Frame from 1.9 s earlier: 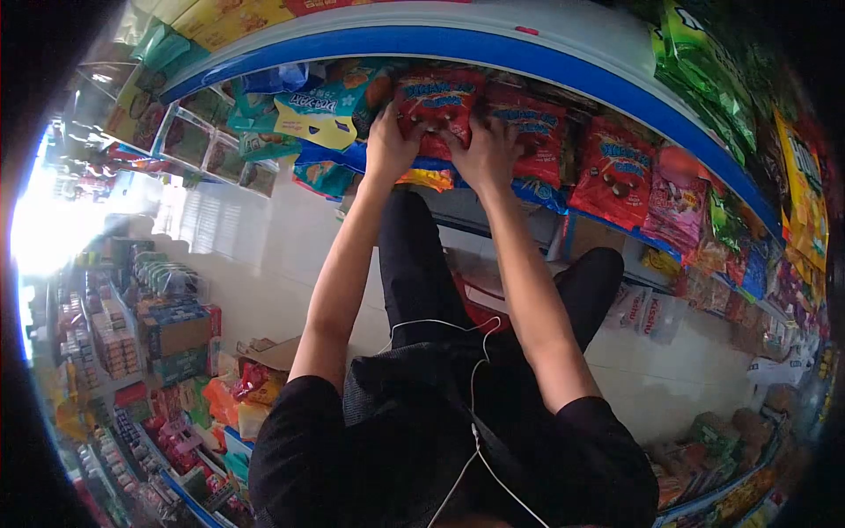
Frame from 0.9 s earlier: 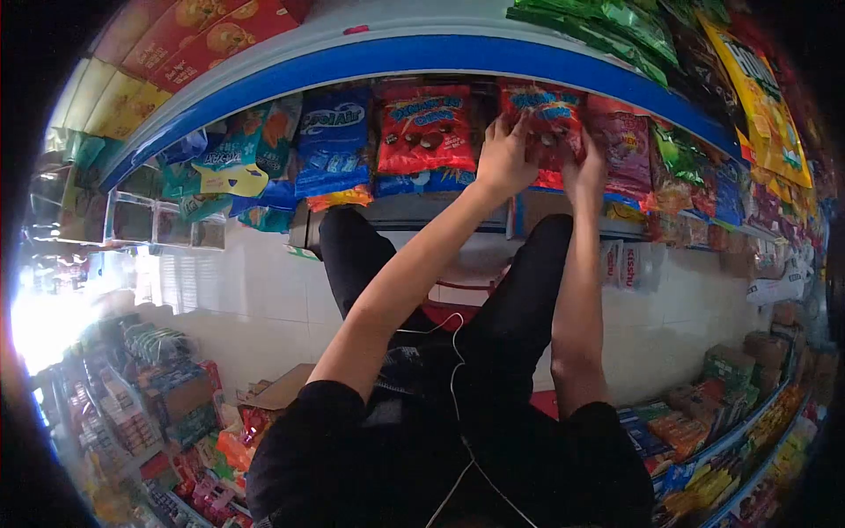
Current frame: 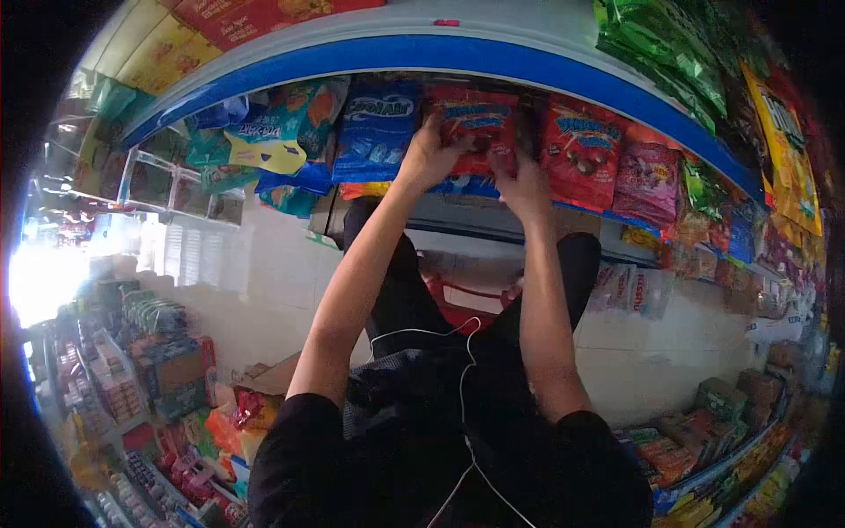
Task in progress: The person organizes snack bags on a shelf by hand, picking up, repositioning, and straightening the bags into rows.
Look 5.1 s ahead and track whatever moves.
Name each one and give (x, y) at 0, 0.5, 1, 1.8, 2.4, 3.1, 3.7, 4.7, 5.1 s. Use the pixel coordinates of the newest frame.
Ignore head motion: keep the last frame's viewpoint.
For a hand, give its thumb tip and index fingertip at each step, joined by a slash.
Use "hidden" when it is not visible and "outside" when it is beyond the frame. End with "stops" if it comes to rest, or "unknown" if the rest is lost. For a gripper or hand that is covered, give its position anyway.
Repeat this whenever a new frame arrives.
red candy bag: (475, 131) (499, 132) (596, 142) (593, 166) (587, 156) stops
blue Cool Air bag: (376, 132) (376, 132) (376, 132) (376, 132) (377, 131) (400, 157) (539, 176) (591, 157) (591, 157)
left hand: (473, 138)/(453, 108) (506, 153)/(478, 105) (587, 165)/(587, 124) (620, 152)/(617, 120) (348, 161)/(329, 142) (380, 170)/(357, 140) (515, 175)/(500, 134) (486, 225)/(494, 209) (393, 254)/(384, 228)
right hand: (492, 154)/(509, 138) (513, 170)/(522, 151) (610, 165)/(625, 150) (605, 227)/(617, 215) (391, 169)/(411, 149) (436, 193)/(428, 160) (583, 222)/(594, 181) (601, 273)/(615, 259) (559, 259)/(597, 246)

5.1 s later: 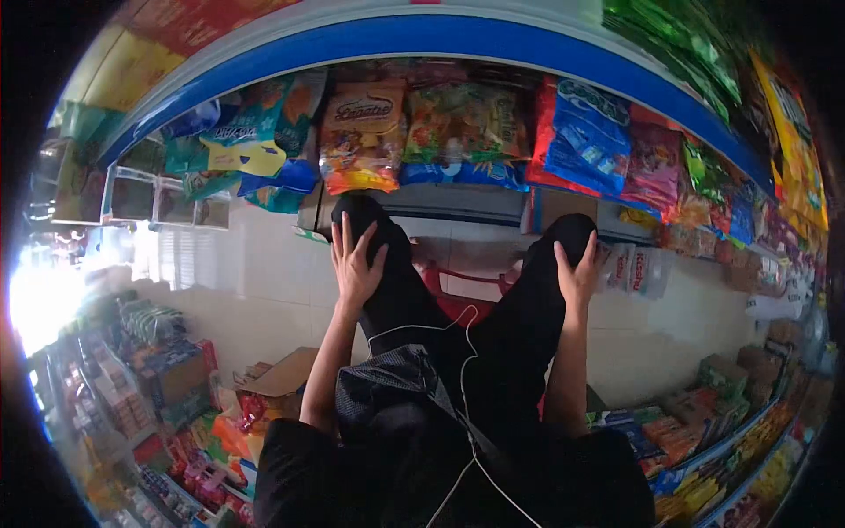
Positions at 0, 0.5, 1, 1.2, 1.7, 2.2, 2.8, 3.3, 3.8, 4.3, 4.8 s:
red candy bag: (585, 137) (585, 137) (585, 137) (585, 137) (585, 137) (585, 137) (585, 137) (585, 137) (591, 137) (467, 127) (465, 123)
blue Cool Air bag: (589, 137) (589, 137) (589, 137) (588, 140) (595, 138) (491, 127) (362, 125) stops
left hand: (384, 249)/(373, 223) (387, 247)/(377, 223) (538, 179)/(535, 149) (560, 137)/(545, 102) (575, 140)/(561, 102) (460, 141)/(440, 95) (342, 139)/(338, 122) (556, 145)/(542, 125) (564, 155)/(556, 119) (438, 144)/(426, 119) (538, 244)/(547, 199)
right hand: (558, 245)/(596, 230) (560, 245)/(595, 231) (640, 204)/(646, 192) (619, 167)/(638, 156) (606, 154)/(628, 136) (503, 155)/(533, 117) (448, 176)/(467, 135) (616, 166)/(630, 165) (614, 164)/(621, 157) (499, 145)/(515, 125) (612, 193)/(625, 185)

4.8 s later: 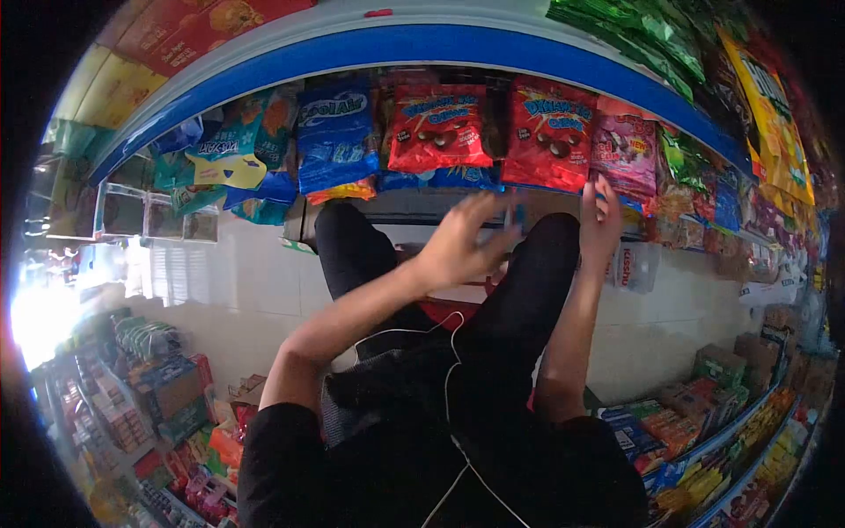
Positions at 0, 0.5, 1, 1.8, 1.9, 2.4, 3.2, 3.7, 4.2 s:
red candy bag: (549, 135) (549, 135) (555, 134) (564, 132) (556, 129) (456, 127) (444, 124) stops
red candy bag: hidden hidden hidden hidden hidden (552, 135) (552, 135) (552, 168) (528, 165)
left hand: (509, 240)/(517, 196) (505, 151)/(496, 112) (540, 162)/(517, 125) (541, 158)/(527, 113) (535, 153)/(518, 104) (446, 140)/(420, 92) (529, 233)/(522, 211) (543, 180)/(542, 166) (486, 204)/(490, 173)
right hand: (587, 187)/(600, 178) (569, 166)/(595, 155) (566, 166)/(586, 153) (581, 164)/(588, 147) (578, 161)/(587, 142) (508, 147)/(524, 128) (576, 172)/(573, 175) (587, 198)/(584, 187) (553, 214)/(559, 186)

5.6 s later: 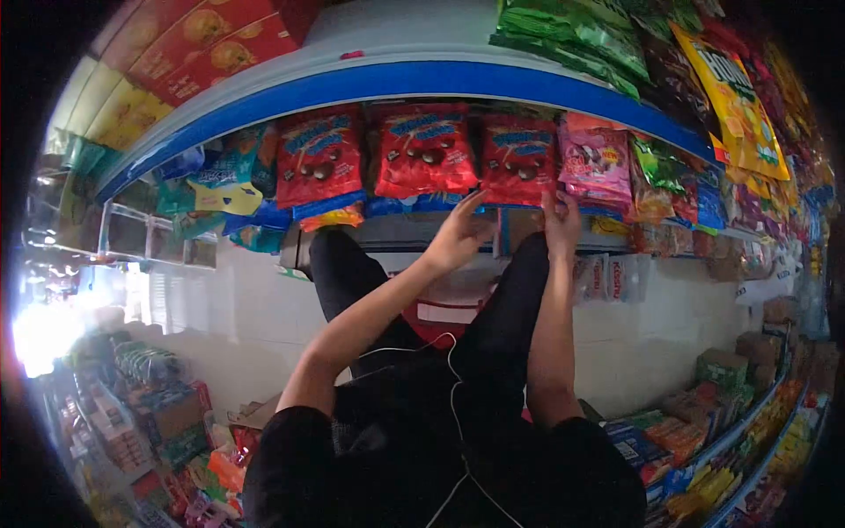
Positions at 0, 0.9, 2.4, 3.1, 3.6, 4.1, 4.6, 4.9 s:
red candy bag: (518, 160) (510, 190) (421, 147) stops
red candy bag: hidden (500, 151) (500, 151) (512, 213) (482, 165) (313, 149) (316, 158) (316, 157)
left hand: (491, 229)/(484, 195) (499, 212)/(497, 200) (482, 231)/(482, 217) (502, 229)/(504, 211) (453, 217)/(456, 182) (293, 159)/(292, 140) (294, 182)/(278, 163) (372, 238)/(365, 211)
right hand: (546, 193)/(555, 193) (554, 220)/(553, 212) (550, 195)/(553, 198) (545, 244)/(542, 234) (515, 214)/(523, 190) (354, 173)/(361, 139) (357, 238)/(353, 202) (523, 214)/(517, 214)

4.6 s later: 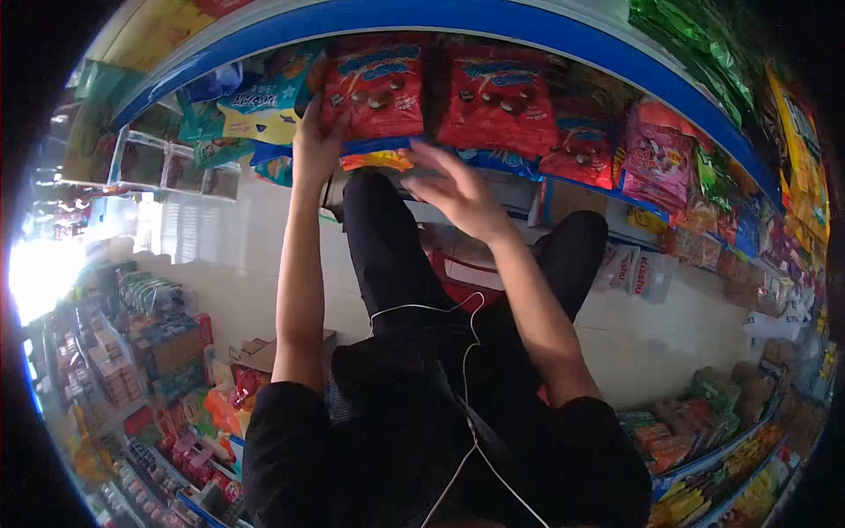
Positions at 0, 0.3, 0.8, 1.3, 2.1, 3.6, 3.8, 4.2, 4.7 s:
red candy bag: (580, 149) (580, 149) (577, 184) (583, 206) (503, 98) stops
left hand: (344, 114)/(327, 92) (432, 188)/(430, 158) (554, 175)/(564, 181) (561, 224)/(563, 218) (483, 119)/(458, 70) (405, 238)/(403, 222) (406, 232)/(405, 217) (402, 228)/(402, 214) (458, 97)/(443, 65)
right hand: (415, 185)/(414, 145) (581, 192)/(573, 191) (590, 210)/(584, 203) (594, 246)/(591, 232) (568, 125)/(573, 112) (544, 215)/(549, 209) (540, 214)/(545, 210) (548, 203)/(547, 202) (534, 108)/(542, 95)

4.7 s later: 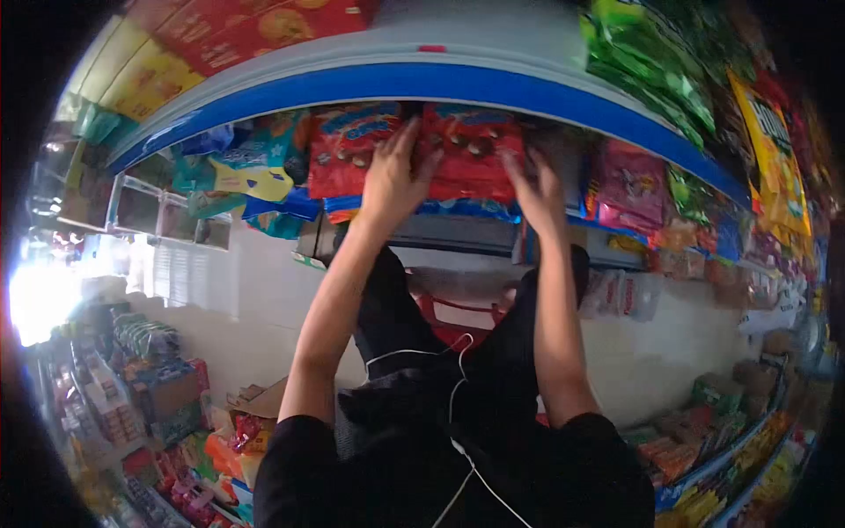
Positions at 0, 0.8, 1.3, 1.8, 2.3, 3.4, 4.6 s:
red candy bag: (471, 150) (471, 150) (471, 150) (471, 150) (471, 150) (576, 189) (555, 182)
red candy bag: (471, 149) (578, 169) (572, 187) (573, 204) (573, 204) hidden hidden
left hand: (434, 153)/(419, 121) (548, 205)/(553, 162) (537, 214)/(549, 178) (536, 231)/(547, 196) (420, 181)/(411, 154) (551, 220)/(573, 180) (356, 201)/(345, 183)
right hand: (506, 156)/(513, 142) (591, 190)/(595, 179) (577, 208)/(578, 195) (567, 240)/(577, 224) (520, 171)/(534, 157) (596, 218)/(596, 205) (537, 239)/(536, 233)

